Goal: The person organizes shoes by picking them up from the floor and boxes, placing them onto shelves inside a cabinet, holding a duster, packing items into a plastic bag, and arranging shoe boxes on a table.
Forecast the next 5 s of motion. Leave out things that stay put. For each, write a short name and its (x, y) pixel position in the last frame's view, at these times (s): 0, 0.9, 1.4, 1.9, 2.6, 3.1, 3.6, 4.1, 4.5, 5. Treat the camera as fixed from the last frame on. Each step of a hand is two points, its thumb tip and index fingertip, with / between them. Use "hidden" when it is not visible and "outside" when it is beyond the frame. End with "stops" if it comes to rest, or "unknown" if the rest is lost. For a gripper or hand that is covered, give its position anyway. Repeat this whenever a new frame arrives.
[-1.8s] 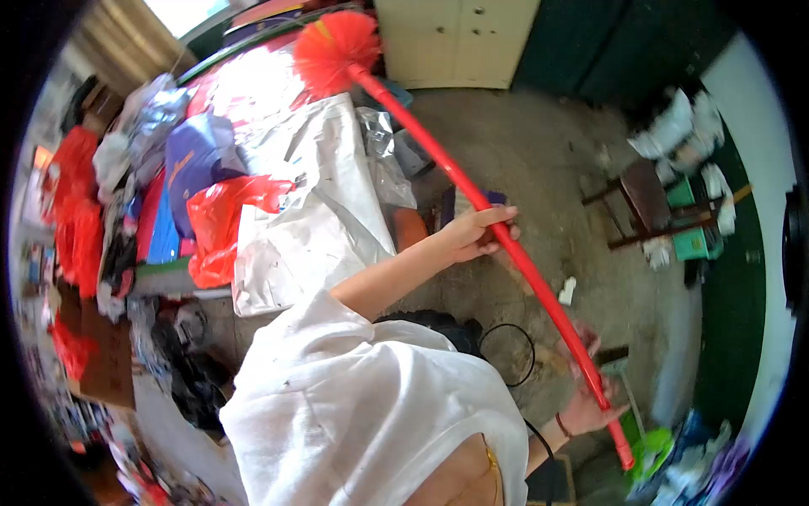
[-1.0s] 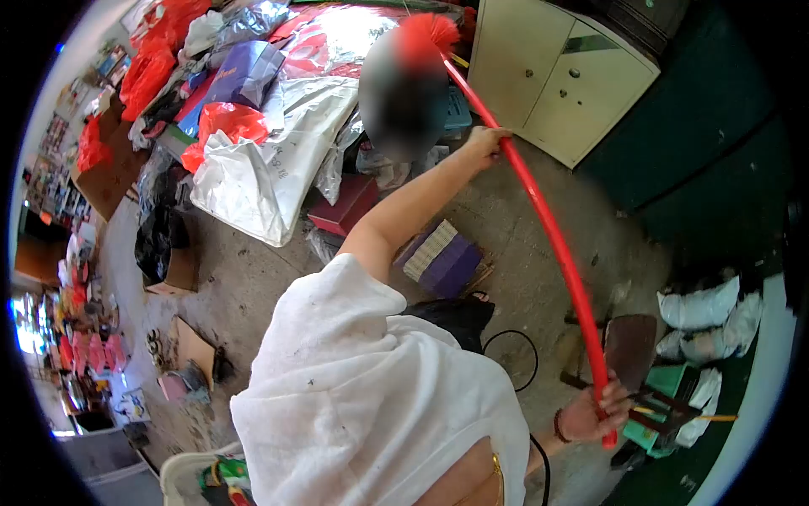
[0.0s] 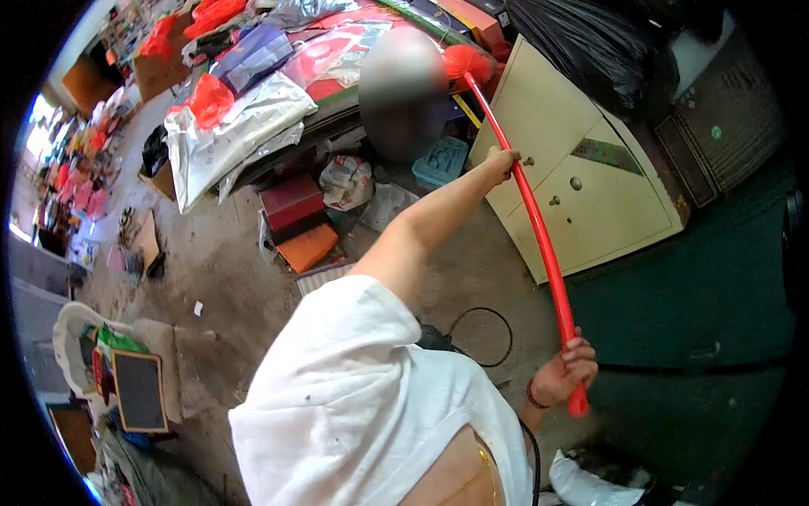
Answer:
red long-handled duster: (518, 175) (483, 78) (517, 42) (495, 23) outside outside outside outside outside (472, 19)
left hand: (523, 155)/(517, 158) (475, 79)/(471, 80) (524, 55)/(521, 57) (484, 27)/(484, 30) outside (454, 0)/(454, 1) (425, 6)/(424, 7) (459, 7)/(458, 10) (459, 2)/(461, 4) (473, 22)/(473, 24)
right hand: (586, 368)/(570, 368) (605, 156)/(595, 158) (603, 97)/(596, 107) (586, 76)/(581, 78) (520, 15)/(519, 20) outside/(517, 6) (452, 6)/(455, 7) (535, 5)/(534, 9) (575, 27)/(571, 28) (605, 63)/(603, 64)

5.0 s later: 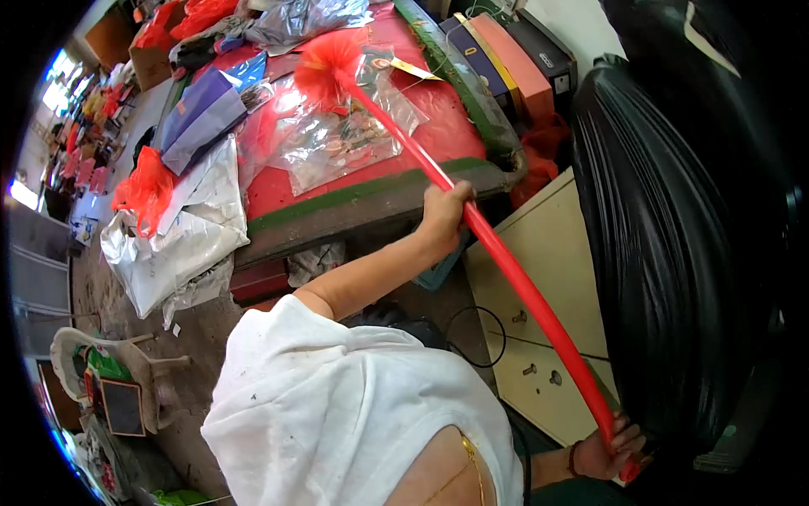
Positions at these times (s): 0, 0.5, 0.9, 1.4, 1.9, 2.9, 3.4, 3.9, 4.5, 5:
red long-handled duster: (465, 209) (560, 272) (412, 89) (486, 93) (407, 30) (563, 245) (489, 298) (514, 331) (531, 311) (497, 275)
red paper decoration in clear plastic sleeve: (335, 126) (335, 126) (335, 126) (335, 126) (335, 126) (335, 126) (335, 126) (335, 126) (325, 173) (308, 148)
left hand: (476, 188)/(476, 191) (566, 252)/(560, 254) (423, 147)/(428, 159) (540, 140)/(544, 151) (424, 143)/(429, 150) (579, 231)/(571, 224) (500, 323)/(506, 311) (515, 344)/(517, 332) (519, 307)/(527, 295) (491, 273)/(494, 262)
right hand: (627, 451)/(621, 452) outside (479, 197)/(478, 196) (610, 349)/(588, 336) (467, 71)/(467, 71) outside (614, 504)/(613, 493) outside (600, 501)/(605, 493) (599, 465)/(596, 458)

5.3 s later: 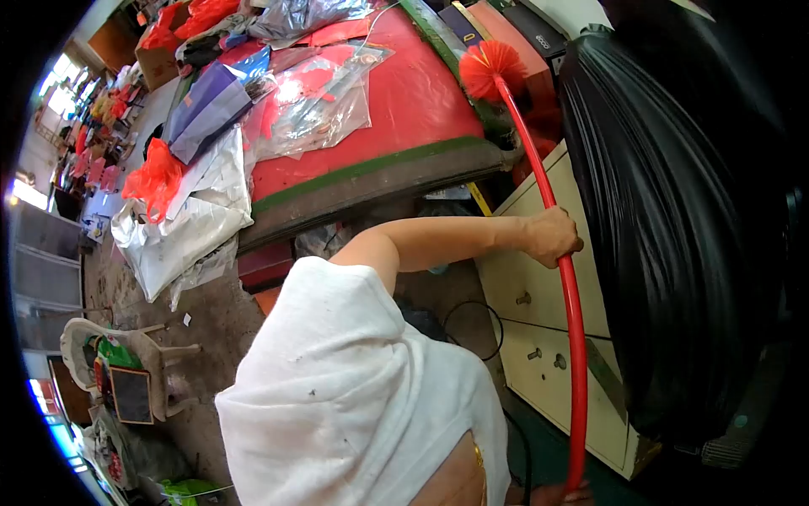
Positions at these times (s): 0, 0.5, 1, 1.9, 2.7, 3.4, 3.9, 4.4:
red long-handled duster: (559, 234) (508, 123) (448, 79) (471, 99) (335, 130) hidden hidden (436, 416)
left hand: (554, 253)/(561, 241) (507, 130)/(506, 117) (450, 89)/(452, 84) (485, 141)/(487, 133) (356, 149)/(353, 143) unknown
right hand: outside (582, 357)/(573, 349) (530, 194)/(526, 191) (570, 278)/(560, 281) (479, 202)/(472, 199) unknown

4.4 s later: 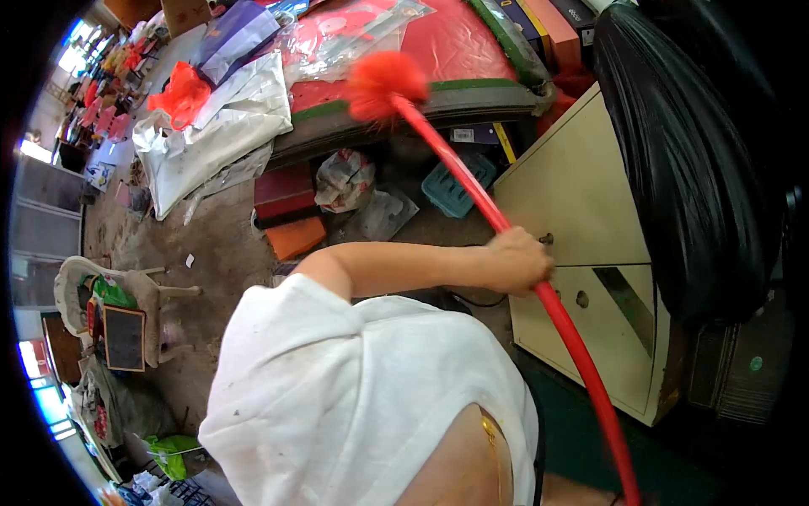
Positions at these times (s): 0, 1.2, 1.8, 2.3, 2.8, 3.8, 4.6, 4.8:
red long-handled duster: (525, 259) hidden (431, 53) (286, 76) (249, 77) stops
red plastic bag: (565, 99) (565, 99) (565, 99) (565, 99) (565, 99) (565, 87) (582, 99) (584, 82)

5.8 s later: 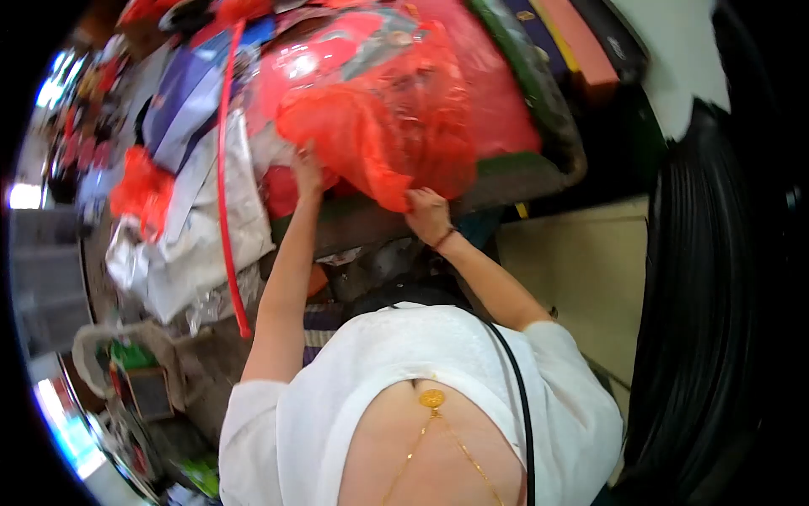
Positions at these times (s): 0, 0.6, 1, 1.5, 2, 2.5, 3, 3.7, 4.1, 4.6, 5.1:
red plastic bag: (386, 126) (379, 158) (412, 160) (435, 171) (450, 169) (440, 166) (443, 160) (469, 162) (453, 164) (373, 175) (372, 177)
clear plastic bag of dark red clothes: hidden hidden (299, 182) (299, 182) (299, 182) (348, 149) (405, 110) (422, 118) (411, 105) (360, 149) (354, 156)
left hand: (314, 144)/(311, 140) (367, 210)/(368, 195) (387, 245)/(391, 227) (355, 197)/(353, 186) (407, 227)/(403, 213) (396, 235)/(396, 219) (391, 215)/(393, 204) (399, 135)/(398, 138) (379, 110)/(368, 102) (385, 195)/(389, 177) (351, 155)/(346, 146)
right hand: (408, 207)/(407, 196) (354, 128)/(358, 108) (390, 179)/(392, 170) (466, 190)/(460, 158) (467, 169)/(465, 139) (421, 159)/(398, 136) (478, 79)/(477, 79) (499, 122)/(485, 115) (480, 133)/(468, 122) (441, 117)/(430, 118) (380, 135)/(376, 130)

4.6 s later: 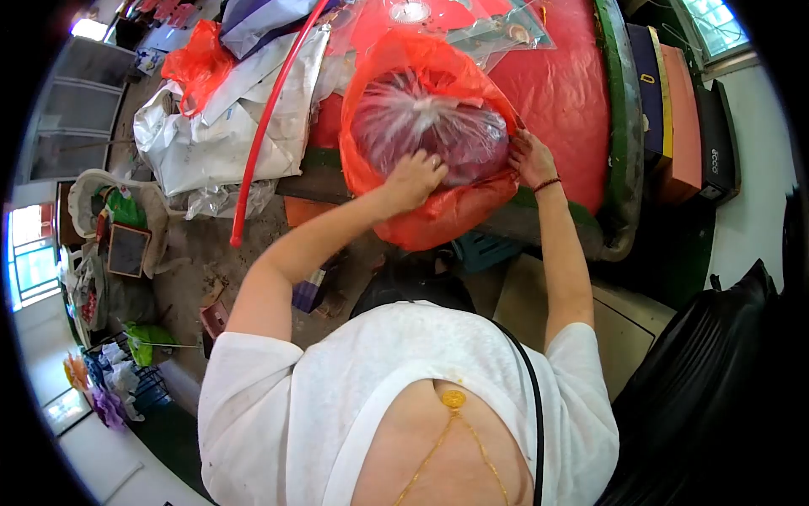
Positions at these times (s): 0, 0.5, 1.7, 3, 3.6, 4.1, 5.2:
clear plastic bag of dark red clothes: (430, 130) (419, 134) (416, 127) (342, 170) (388, 162) (368, 165) (377, 153)
left hand: (431, 179)/(444, 164) (417, 123)/(417, 113) (352, 79)/(341, 76) (309, 155)/(324, 127) (329, 174)/(344, 133) (292, 154)/(305, 128) (291, 180)/(303, 148)
right hand: (524, 131)/(512, 126) (456, 119)/(455, 112) (481, 96)/(481, 90) (424, 180)/(447, 170) (415, 163)/(406, 123) (418, 170)/(420, 152) (382, 118)/(372, 84)

